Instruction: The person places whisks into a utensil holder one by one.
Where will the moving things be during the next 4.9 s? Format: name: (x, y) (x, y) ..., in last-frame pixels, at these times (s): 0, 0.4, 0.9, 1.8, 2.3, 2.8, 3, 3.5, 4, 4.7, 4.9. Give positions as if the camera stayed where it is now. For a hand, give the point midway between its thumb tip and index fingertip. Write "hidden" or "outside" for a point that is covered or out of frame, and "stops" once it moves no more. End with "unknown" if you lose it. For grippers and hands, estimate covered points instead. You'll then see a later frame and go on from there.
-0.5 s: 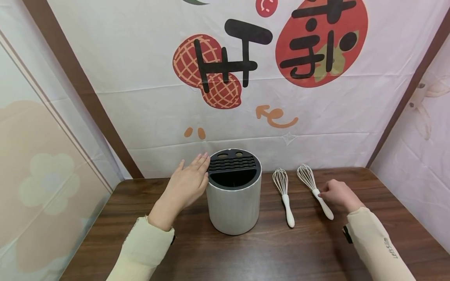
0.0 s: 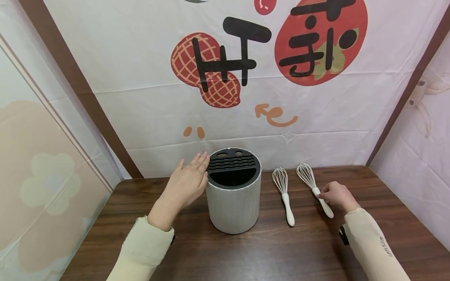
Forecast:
white whisk: (316, 190) (315, 190) (316, 190) (312, 190) (309, 185) (308, 182) (308, 180) (305, 174) (305, 171) stops
right hand: (311, 198) (310, 200) (310, 202) (305, 200) (301, 195) (301, 192) (300, 190) (295, 184) (295, 182) stops

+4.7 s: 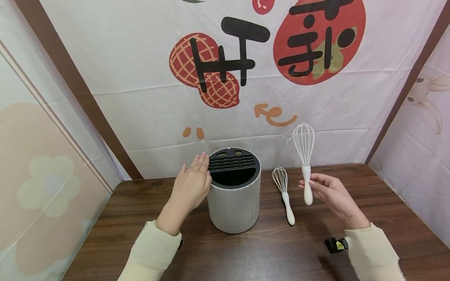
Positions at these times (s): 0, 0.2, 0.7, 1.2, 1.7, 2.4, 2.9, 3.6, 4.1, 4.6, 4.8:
white whisk: (306, 168) (305, 167) (305, 164) (304, 162) (301, 161) (299, 158) (298, 155) (292, 154) (288, 153) (285, 152) (284, 152)
right hand: (296, 181) (295, 180) (294, 176) (294, 174) (290, 173) (288, 170) (286, 169) (281, 167) (276, 166) stops

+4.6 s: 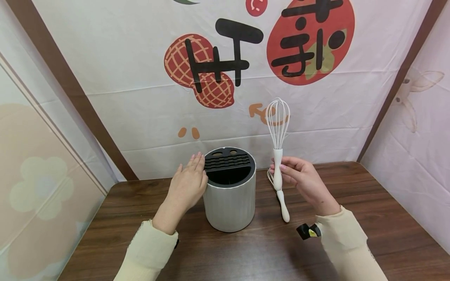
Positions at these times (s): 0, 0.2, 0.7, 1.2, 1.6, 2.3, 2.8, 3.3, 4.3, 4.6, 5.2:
white whisk: (278, 151) (277, 151) (276, 150) (273, 150) (267, 148) (257, 146) (247, 145) (238, 141) (216, 149) (219, 150) (223, 149)
right hand: (267, 164) (267, 164) (265, 164) (261, 164) (256, 162) (247, 161) (238, 159) (227, 156) (207, 158) (207, 160) (210, 154)

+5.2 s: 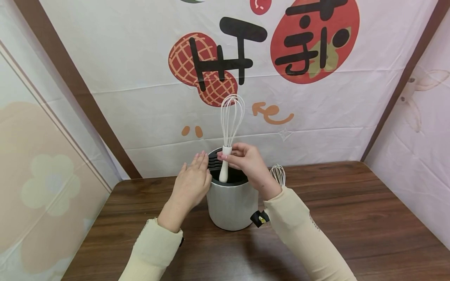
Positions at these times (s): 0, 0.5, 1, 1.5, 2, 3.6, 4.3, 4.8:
white whisk: (227, 148) (225, 157) (230, 178) stops
right hand: (214, 152) (212, 154) (227, 154) (246, 154) (254, 159) (275, 168) (283, 180) (280, 190)

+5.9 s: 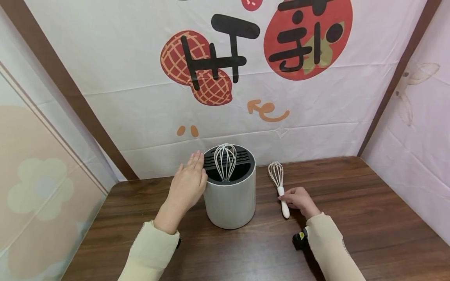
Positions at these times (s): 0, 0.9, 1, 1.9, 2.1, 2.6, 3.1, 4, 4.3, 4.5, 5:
white whisk: (281, 190) (284, 185) (285, 184) (284, 178) (282, 178) (277, 172) (275, 166) (269, 155) (266, 149) (263, 143) (255, 132)
right hand: (271, 199) (275, 193) (275, 192) (272, 187) (270, 187) (266, 182) (264, 176) (258, 166) (254, 161) (250, 154) (243, 144)

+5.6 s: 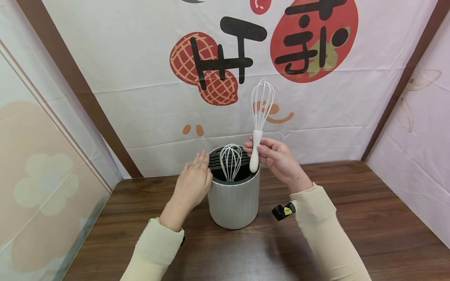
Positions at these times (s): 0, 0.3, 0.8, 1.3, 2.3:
white whisk: (257, 133) (255, 134) (253, 136) (252, 143) hidden

